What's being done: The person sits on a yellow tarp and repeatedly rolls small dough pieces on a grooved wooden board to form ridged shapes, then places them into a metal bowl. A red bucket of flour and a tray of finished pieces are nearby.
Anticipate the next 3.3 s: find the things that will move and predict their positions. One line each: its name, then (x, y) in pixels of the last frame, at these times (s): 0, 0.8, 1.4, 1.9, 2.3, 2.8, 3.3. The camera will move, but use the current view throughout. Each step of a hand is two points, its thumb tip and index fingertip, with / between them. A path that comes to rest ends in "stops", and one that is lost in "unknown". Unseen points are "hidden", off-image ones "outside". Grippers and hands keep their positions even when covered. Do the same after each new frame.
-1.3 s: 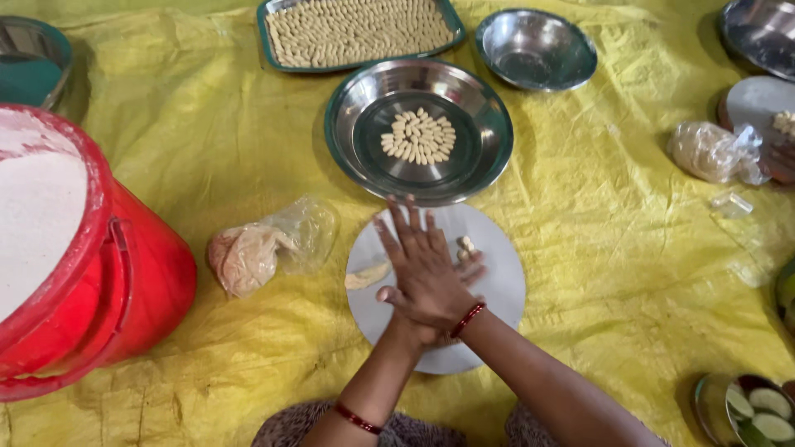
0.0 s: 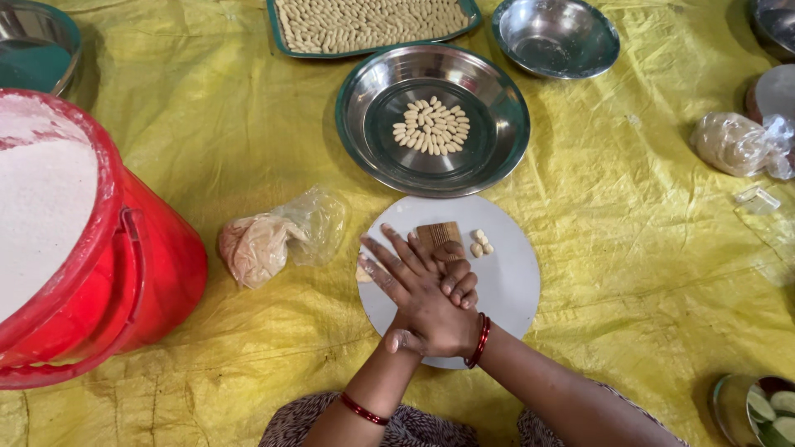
small dough piece: hidden (427, 270) (446, 272) (446, 250) (446, 250) hidden hidden
left hand: (406, 244)/(459, 253) (356, 228)/(384, 203) (443, 290)/(425, 220) (441, 291)/(426, 216) (448, 286)/(427, 214) (430, 242)/(420, 209) (431, 244)/(425, 213)
right hand: (383, 345)/(364, 259) (426, 271)/(429, 258) (448, 274)/(448, 259) (444, 246)/(448, 221) (446, 252)/(449, 236) (420, 125)/(425, 118) (411, 121)/(409, 123)

